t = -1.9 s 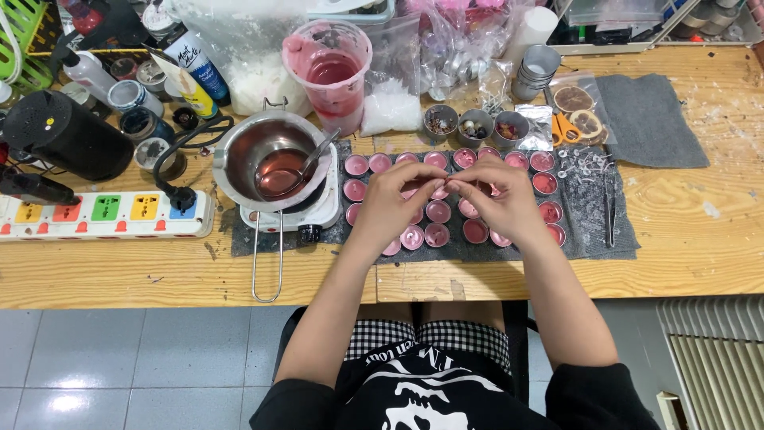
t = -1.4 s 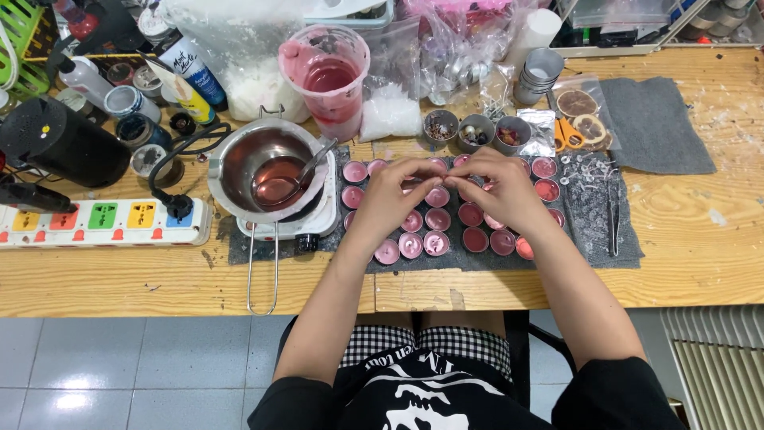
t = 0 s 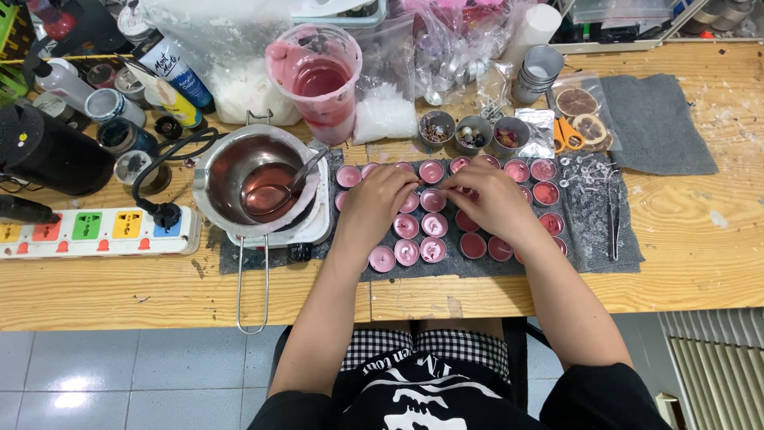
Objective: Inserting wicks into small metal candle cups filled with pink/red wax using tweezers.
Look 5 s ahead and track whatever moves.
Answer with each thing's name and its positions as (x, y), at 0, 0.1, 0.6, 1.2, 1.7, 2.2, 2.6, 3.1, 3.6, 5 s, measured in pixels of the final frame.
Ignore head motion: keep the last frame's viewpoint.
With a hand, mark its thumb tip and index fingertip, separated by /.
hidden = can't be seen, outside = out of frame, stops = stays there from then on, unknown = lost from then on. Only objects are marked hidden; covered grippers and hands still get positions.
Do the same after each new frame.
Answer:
left hand: (413, 189)/(413, 180) (411, 189)/(413, 181) (415, 192)/(415, 181) (425, 197)/(430, 185) (427, 195)/(430, 183) (406, 197)/(400, 190) (407, 204)/(402, 195) (410, 195)/(402, 195) (436, 205)/(434, 188) (413, 186)/(409, 179)

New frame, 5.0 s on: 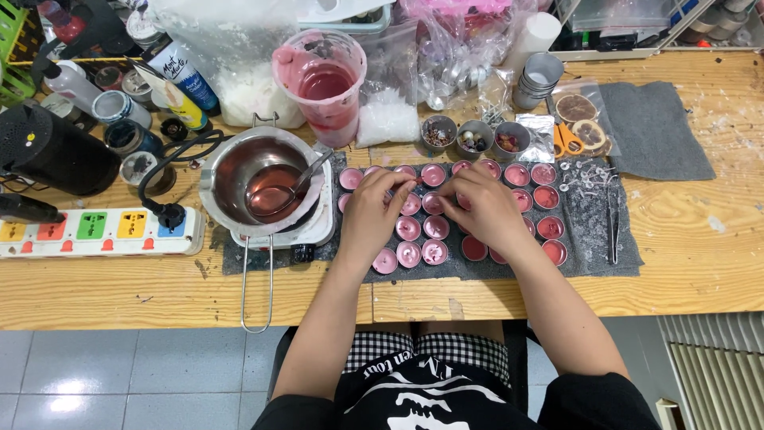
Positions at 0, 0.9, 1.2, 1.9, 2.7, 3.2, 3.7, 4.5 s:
small dried reddish flower piece: (436, 195) (432, 193) (433, 196) (437, 198) (437, 199) (441, 203) (448, 205) (540, 136)
left hand: (414, 185)/(410, 177) (426, 200)/(424, 188) (423, 200)/(425, 188) (426, 198)/(429, 190) (431, 198)/(431, 187) (434, 203)/(437, 196) (430, 203)/(439, 203) (508, 121)/(510, 116)
right hand: (442, 205)/(443, 195) (441, 198)/(437, 188) (443, 197)/(441, 192) (449, 195)/(444, 195) (447, 197)/(442, 190) (450, 198)/(447, 195) (460, 199)/(456, 197) (545, 137)/(547, 135)

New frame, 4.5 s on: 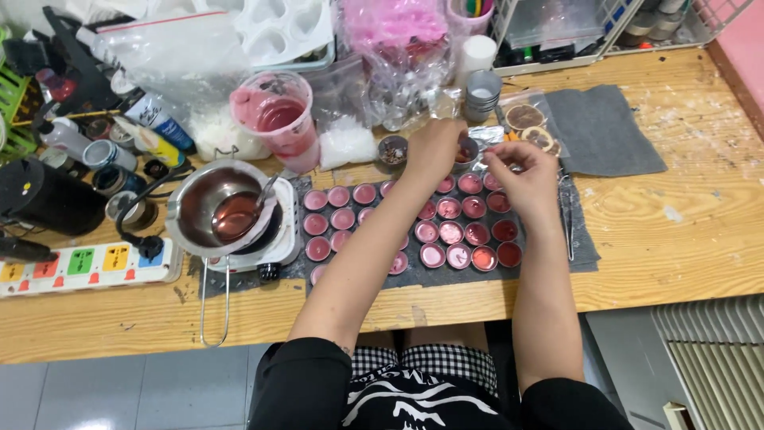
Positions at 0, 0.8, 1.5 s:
small dried reddish flower piece: (483, 155) (405, 199) (403, 208)
left hand: (458, 143)/(460, 139) (401, 199)/(402, 195) (335, 242)/(337, 236)
right hand: (488, 156)/(490, 154) (414, 206)/(413, 198) (411, 208)/(409, 201)

